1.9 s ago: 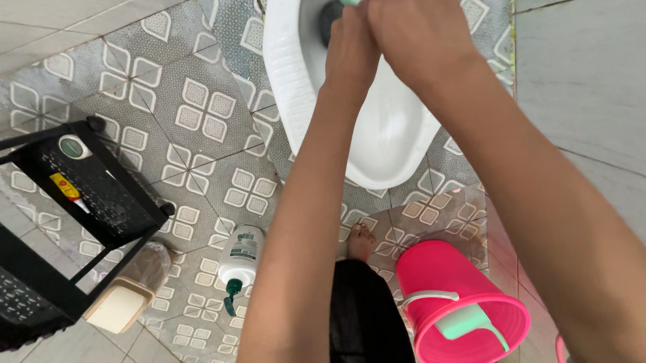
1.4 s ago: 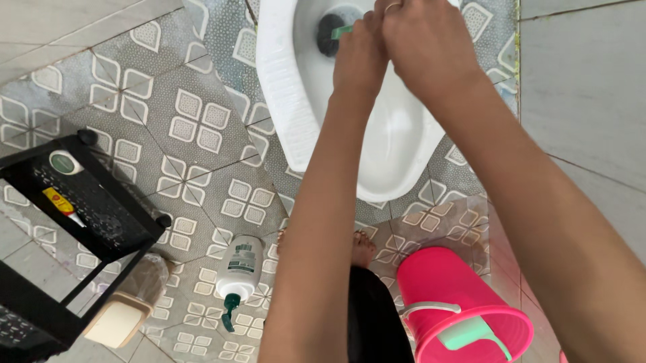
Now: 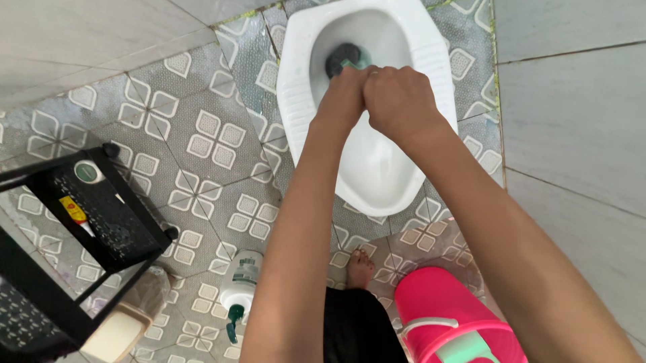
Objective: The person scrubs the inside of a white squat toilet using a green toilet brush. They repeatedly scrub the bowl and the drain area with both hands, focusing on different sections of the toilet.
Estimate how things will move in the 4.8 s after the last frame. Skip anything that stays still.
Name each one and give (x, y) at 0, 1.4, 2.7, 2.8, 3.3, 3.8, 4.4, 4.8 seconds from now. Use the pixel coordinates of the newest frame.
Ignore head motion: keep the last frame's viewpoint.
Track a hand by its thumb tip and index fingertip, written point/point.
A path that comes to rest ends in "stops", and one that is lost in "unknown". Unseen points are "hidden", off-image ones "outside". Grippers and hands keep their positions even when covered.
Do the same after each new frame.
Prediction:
green toilet brush: (351, 65) (365, 59) (346, 48) (350, 54) (350, 57) (350, 60) (360, 73) (365, 78)
left hand: (371, 87)/(377, 77) (391, 85)/(396, 84) (367, 71)/(364, 68) (368, 75)/(370, 69) (379, 81)/(379, 75) (377, 79)/(376, 72) (382, 93)/(387, 90) (380, 112)/(388, 101)
right hand: (384, 101)/(380, 89) (405, 93)/(413, 98) (379, 78)/(376, 71) (379, 83)/(375, 77) (396, 93)/(392, 88) (391, 90)/(385, 81) (394, 108)/(394, 104) (395, 125)/(401, 120)

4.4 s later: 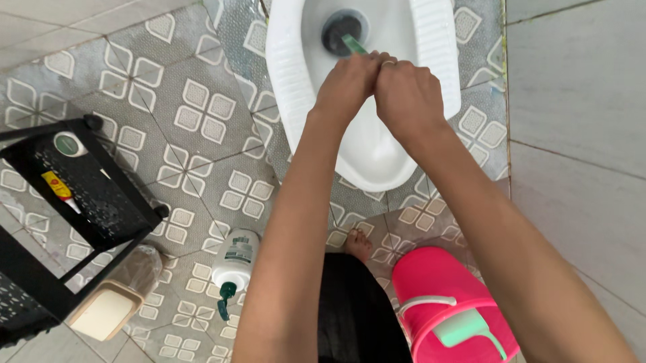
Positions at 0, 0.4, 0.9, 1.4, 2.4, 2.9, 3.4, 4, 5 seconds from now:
green toilet brush: (354, 45) (359, 51) (355, 49) (362, 62) (369, 26) (339, 27) (350, 39) (351, 41) (357, 53)
left hand: (377, 67)/(383, 65) (375, 89)/(384, 77) (376, 89)/(386, 64) (354, 119)/(363, 74) (395, 64)/(399, 18) (371, 50)/(369, 42) (356, 69)/(360, 61) (373, 65)/(370, 67) (379, 90)/(381, 82)
right hand: (390, 83)/(390, 79) (391, 102)/(397, 96) (383, 92)/(389, 82) (379, 111)/(398, 112) (414, 48)/(424, 32) (380, 35)/(382, 36) (383, 69)/(383, 69) (395, 68)/(395, 66) (391, 98)/(398, 102)

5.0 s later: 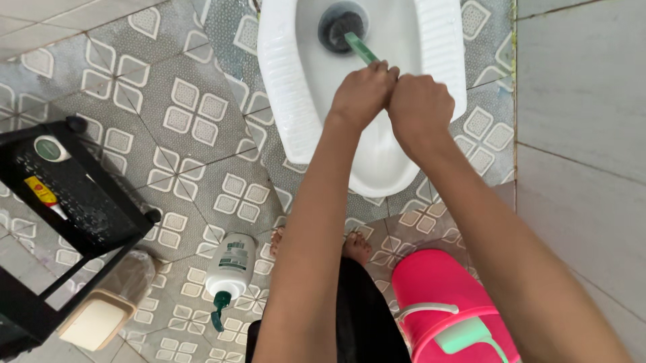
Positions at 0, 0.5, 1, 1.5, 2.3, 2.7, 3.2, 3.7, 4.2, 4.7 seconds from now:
green toilet brush: (359, 46) (365, 51) (379, 36) (348, 15) (353, 39) (356, 41) (364, 54) (382, 33) (363, 10) hidden
left hand: (383, 85)/(385, 77) (383, 108)/(380, 103) (394, 87)/(395, 81) (399, 34)/(394, 36) (361, 66)/(365, 56) (370, 68)/(374, 55) (379, 107)/(380, 111) (406, 68)/(415, 58) (370, 48)/outside (309, 79)/(280, 45)
right hand: (396, 95)/(403, 99) (386, 119)/(394, 118) (399, 101)/(410, 101) (417, 22)/(424, 23) (389, 68)/(387, 70) (386, 69)/(390, 80) (386, 114)/(395, 126) (416, 76)/(441, 52) (374, 14)/outside unknown

